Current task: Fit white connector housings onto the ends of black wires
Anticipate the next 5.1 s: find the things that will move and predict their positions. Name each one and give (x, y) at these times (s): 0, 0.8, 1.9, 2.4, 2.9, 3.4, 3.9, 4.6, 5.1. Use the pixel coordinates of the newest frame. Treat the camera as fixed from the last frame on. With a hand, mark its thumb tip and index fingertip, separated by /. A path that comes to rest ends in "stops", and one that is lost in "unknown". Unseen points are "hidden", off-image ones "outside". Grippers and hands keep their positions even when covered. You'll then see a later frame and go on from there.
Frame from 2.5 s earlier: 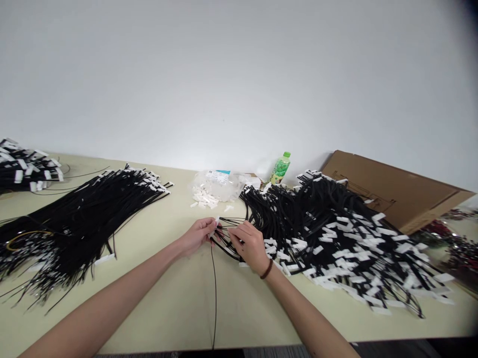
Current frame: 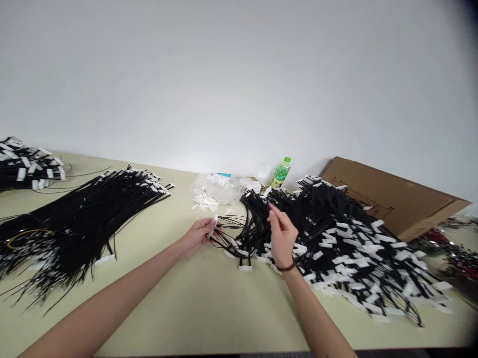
black wire bundle with white connectors: (235, 239) (228, 243) (227, 246) (227, 247) (227, 247) (227, 245) (230, 245) (307, 241) (359, 256)
left hand: (218, 221)/(221, 226) (219, 223)/(223, 229) (221, 227)/(222, 231) (221, 226)/(223, 231) (222, 227)/(223, 232) (221, 227)/(224, 231) (218, 233)/(222, 231) (275, 184)/(271, 186) (311, 194)/(306, 195)
right hand: (271, 214)/(268, 207) (231, 235)/(231, 243) (230, 236)/(228, 244) (229, 236)/(226, 242) (229, 236)/(226, 242) (234, 233)/(227, 226) (239, 231)/(234, 227) outside/(454, 328) outside

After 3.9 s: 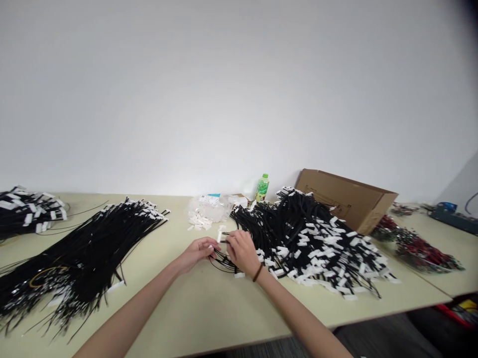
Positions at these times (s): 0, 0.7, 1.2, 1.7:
black wire bundle with white connectors: (225, 256) (279, 241) (313, 245) (288, 220)
left hand: (215, 247)/(217, 245) (254, 200)/(251, 203) (282, 204)/(278, 206) (256, 188)/(254, 187)
right hand: (231, 242)/(227, 240) (377, 275)/(365, 280) (446, 316)/(429, 324) (318, 271)/(307, 263)

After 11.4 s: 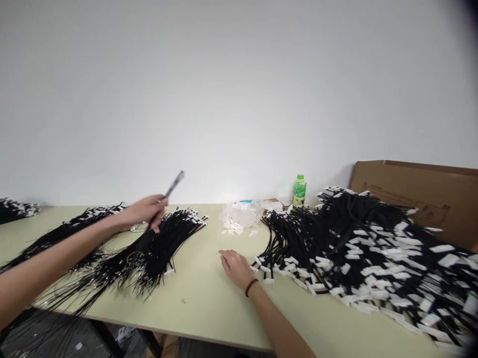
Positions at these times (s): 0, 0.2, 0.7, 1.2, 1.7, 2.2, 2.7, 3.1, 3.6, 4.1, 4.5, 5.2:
black wire bundle with white connectors: (145, 233) (194, 268) (214, 275) (214, 287) (210, 281) (203, 281) (203, 284) (222, 289) (225, 294) stops
white connector housing: (221, 253) (231, 244) (233, 242) (235, 241) (237, 240) (234, 241) (229, 240) (230, 241) (228, 241) stops
left hand: (169, 201)/(165, 208) (207, 231)/(207, 234) (228, 244)/(227, 236) (226, 246)/(227, 250) (230, 245)/(230, 235) (221, 248)/(225, 237) (223, 239)/(221, 239) (225, 240)/(224, 242) stops
right hand: (224, 258)/(218, 255) (233, 250)/(228, 245) (234, 253)/(228, 249) (238, 249)/(234, 251) (243, 243)/(237, 238) (239, 243)/(233, 242) (234, 243)/(231, 241) (235, 242)/(230, 239) (234, 243)/(228, 240) (229, 241)/(227, 235) (225, 244)/(224, 243) (225, 246)/(226, 245)

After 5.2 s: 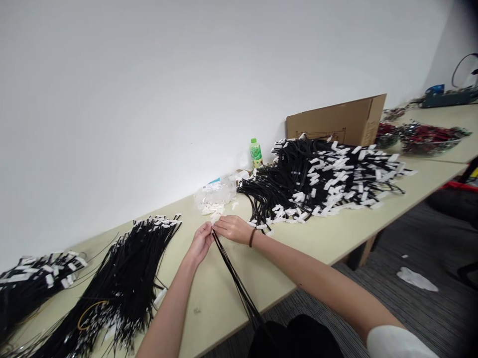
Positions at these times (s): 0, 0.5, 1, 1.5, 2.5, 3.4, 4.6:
right hand: (215, 230)/(215, 229) (216, 230)/(216, 230) (216, 231)/(216, 231) (216, 230)/(218, 232) (230, 201)/(225, 206) (241, 193)/(237, 193) (222, 218)/(227, 223)

